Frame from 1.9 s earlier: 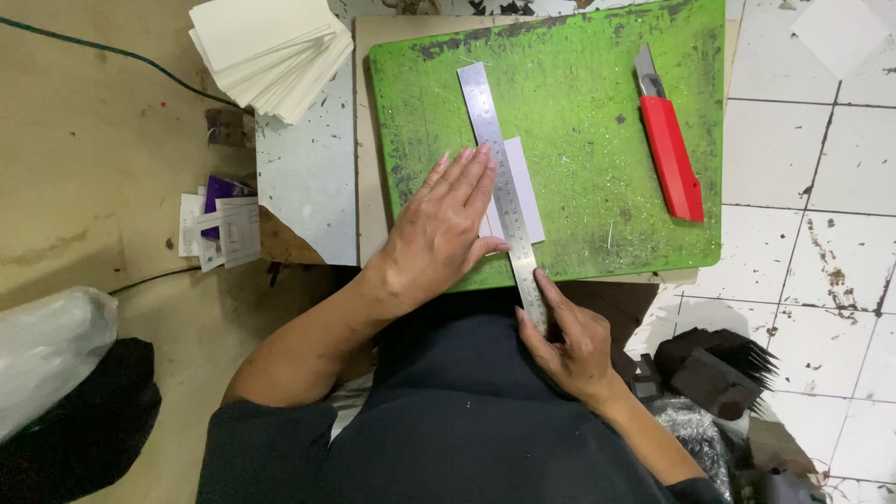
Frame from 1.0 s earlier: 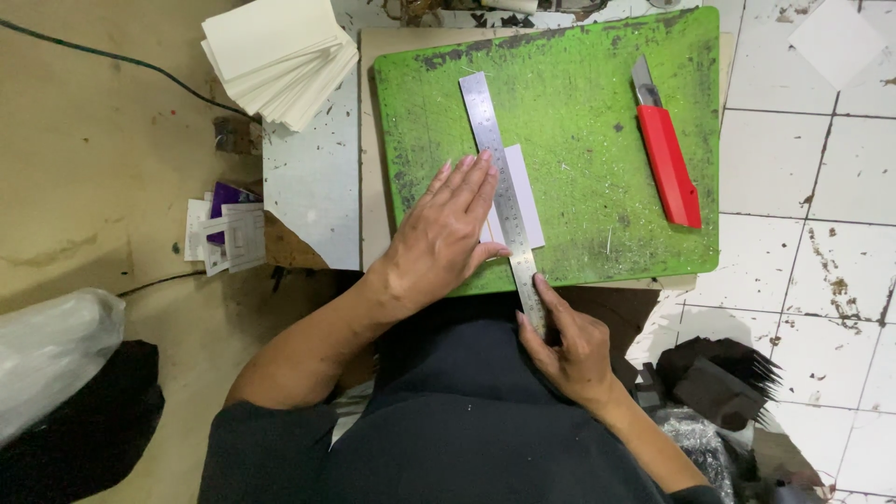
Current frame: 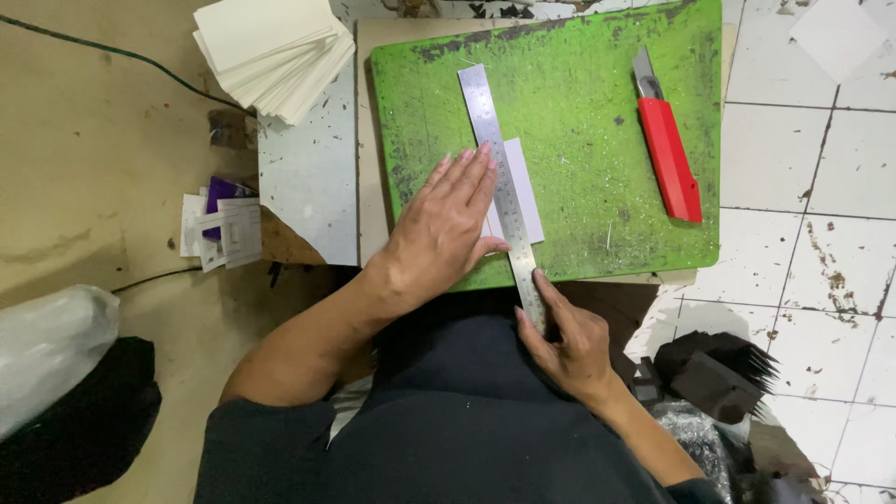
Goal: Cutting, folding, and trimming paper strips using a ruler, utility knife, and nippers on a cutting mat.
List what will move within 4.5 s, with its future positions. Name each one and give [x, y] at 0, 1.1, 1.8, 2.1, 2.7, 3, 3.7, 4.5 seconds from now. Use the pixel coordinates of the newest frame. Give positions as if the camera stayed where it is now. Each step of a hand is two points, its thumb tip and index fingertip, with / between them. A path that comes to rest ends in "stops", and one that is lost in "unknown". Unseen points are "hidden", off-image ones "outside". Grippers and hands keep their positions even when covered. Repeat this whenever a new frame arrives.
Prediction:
red utility knife: [666, 144] [666, 144] [660, 142] [561, 213] [525, 200] [527, 222] [538, 215] [551, 305]
folded white paper card: [519, 193] [517, 194] [513, 195] [515, 193] [505, 184] [508, 179] [514, 196] [515, 199]
left hand: [509, 253]/[495, 168] [518, 253]/[495, 171] [512, 248]/[491, 179] [512, 247]/[490, 178] [486, 211]/[490, 172] [491, 219]/[488, 178] [501, 235]/[489, 174] [507, 248]/[487, 176]
right hand: [522, 310]/[533, 270] [517, 310]/[529, 269] [649, 159]/[658, 129] [564, 249]/[567, 179] [560, 264]/[527, 183] [561, 288]/[530, 211] [559, 275]/[544, 196] [571, 369]/[553, 305]

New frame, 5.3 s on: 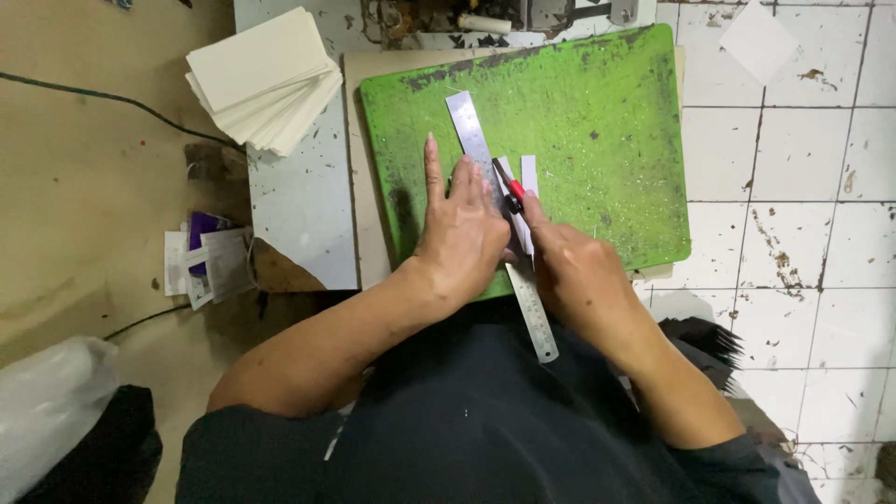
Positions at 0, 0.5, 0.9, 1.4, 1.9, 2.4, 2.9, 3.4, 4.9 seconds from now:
red utility knife: [528, 207] [561, 314] [539, 213] [542, 263] [576, 261] [532, 232] [579, 276] [531, 225] [579, 271]
right hand: [555, 260]/[521, 183] [580, 380]/[560, 314] [560, 268]/[545, 201] [568, 329]/[545, 253] [587, 325]/[587, 255] [559, 296]/[532, 226] [594, 337]/[583, 259] [536, 281]/[529, 213] [578, 310]/[576, 252]

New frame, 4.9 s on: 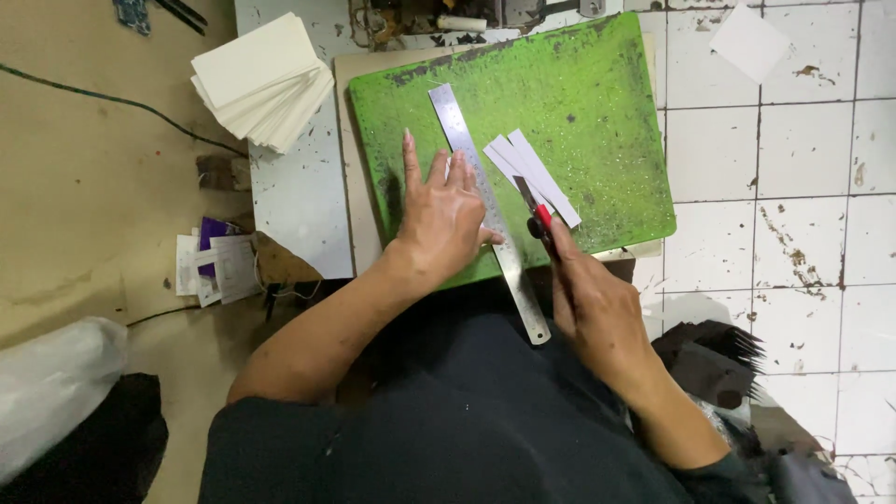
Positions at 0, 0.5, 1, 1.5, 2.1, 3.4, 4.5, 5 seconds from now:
steel ruler: [491, 218] [582, 166] [614, 144] stops
red utility knife: [552, 232] [613, 234] [620, 193] stops
folded white paper card: hidden [476, 204] [479, 231] [484, 255] [476, 261] [230, 67] hidden hidden
narrow white paper strips: [535, 179] [535, 179] [535, 179] [535, 179] [535, 179] [523, 180] [724, 326] hidden
stack of white paper cards: [258, 66] [258, 66] [258, 66] [258, 66] [258, 66] [258, 66] [284, 60] [277, 61]
left hand: [502, 239]/[469, 183] [480, 215]/[452, 147] [439, 225]/[432, 207] [437, 253]/[423, 239] [448, 258]/[444, 251] [196, 80]/[173, 66] [280, 116]/[253, 63] [284, 122]/[250, 76]
right hand: [556, 274]/[548, 216] [588, 256]/[620, 211] [613, 209]/[633, 185] [530, 266]/[534, 232] [506, 268]/[529, 231] [525, 205]/[538, 180] [709, 340]/[719, 335] [714, 318]/[735, 313]

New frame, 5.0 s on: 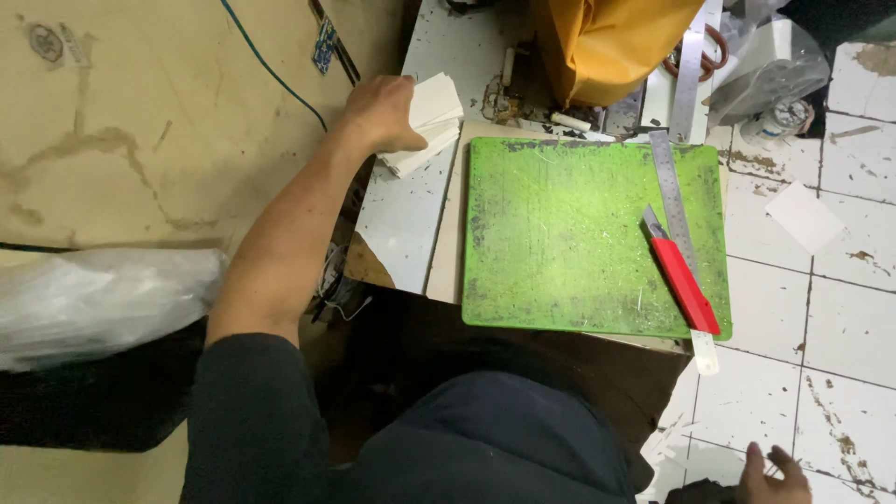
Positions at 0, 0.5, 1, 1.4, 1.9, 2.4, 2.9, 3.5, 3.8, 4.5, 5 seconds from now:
stack of white paper cards: [430, 106] [555, 205] [552, 276] [550, 264] [565, 254] [577, 237] [579, 232] stops
stack of cream paper cards: [421, 150] [421, 150] [421, 150] [421, 150] [423, 135] [417, 141] [518, 204] [526, 221] stops
left hand: [418, 149]/[407, 111] [536, 195]/[552, 163] [530, 298]/[538, 233] [542, 286]/[526, 217] [424, 123]/[395, 87] [438, 152]/[411, 139] [556, 224]/[507, 185] [539, 211]/[504, 210] [529, 209]/[495, 172] [525, 232]/[502, 185] [525, 233]/[504, 185]
right hand: [752, 448]/[775, 451] [668, 318]/[702, 269] [575, 310]/[587, 250] [561, 302]/[607, 236] [563, 284]/[582, 243] [583, 271]/[596, 236] [568, 235]/[582, 225] [560, 226]/[582, 250] [560, 246]/[610, 218] [582, 238]/[623, 214] [552, 247]/[606, 215]

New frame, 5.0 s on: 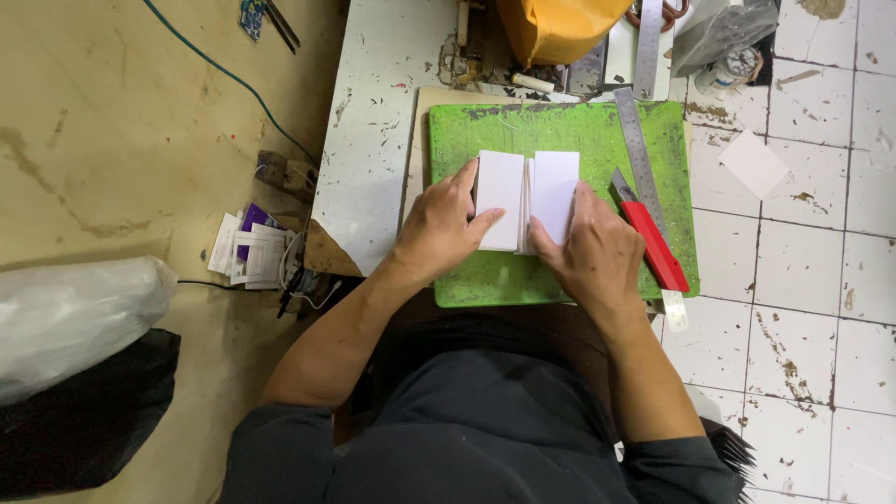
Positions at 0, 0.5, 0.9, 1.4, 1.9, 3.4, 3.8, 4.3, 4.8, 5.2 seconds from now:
stack of white paper cards: [553, 200] [555, 193] [543, 204] [549, 206] [549, 207] [550, 202] [549, 210] [587, 226] [532, 241] [534, 234]
stack of cream paper cards: [498, 200] [498, 200] [475, 197] [498, 203] [498, 204] [494, 202] [498, 204] [372, 151] stops
left hand: [498, 211]/[472, 160] [501, 199]/[475, 158] [490, 188]/[451, 137] [506, 205]/[465, 145] [492, 206]/[461, 153] [504, 188]/[456, 160] [520, 195]/[495, 179] [391, 139]/[378, 140] [509, 264]/[507, 185] [524, 257]/[502, 179]
right hand: [528, 224]/[580, 185] [536, 221]/[585, 186] [542, 213]/[578, 186] [542, 217]/[561, 191] [515, 271]/[537, 198] [533, 210]/[553, 192] [532, 210]/[540, 204] [570, 236]/[591, 201] [555, 273]/[565, 207] [547, 277]/[598, 211]

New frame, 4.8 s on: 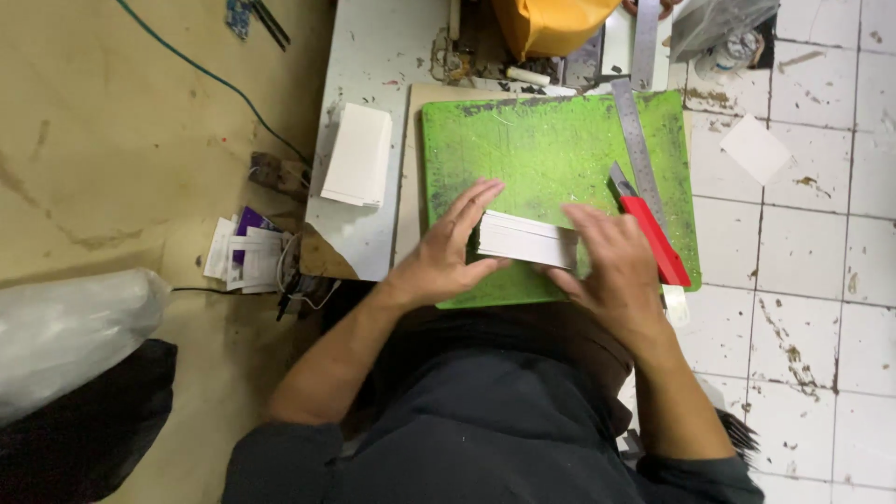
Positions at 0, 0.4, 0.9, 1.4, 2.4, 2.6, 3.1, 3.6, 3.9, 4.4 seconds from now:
stack of white paper cards: [528, 241] [530, 234] [523, 226] [539, 260] [537, 266] [543, 268] [544, 269] [538, 265] [537, 266] [531, 270]
left hand: [505, 265]/[501, 185] [520, 258]/[496, 179] [508, 253]/[486, 178] [508, 273]/[497, 207] [519, 289]/[536, 239] [527, 279]/[544, 252] [524, 289]/[553, 241] [536, 287]/[504, 209] [524, 288]/[525, 232] [511, 291]/[516, 254]
right hand: [553, 273]/[561, 205] [544, 277]/[595, 209] [516, 269]/[541, 212] [554, 291]/[589, 230] [557, 293]/[578, 249] [555, 297]/[576, 251] [554, 313]/[615, 243] [541, 307]/[595, 237] [554, 298]/[591, 235] [556, 296]/[563, 251]

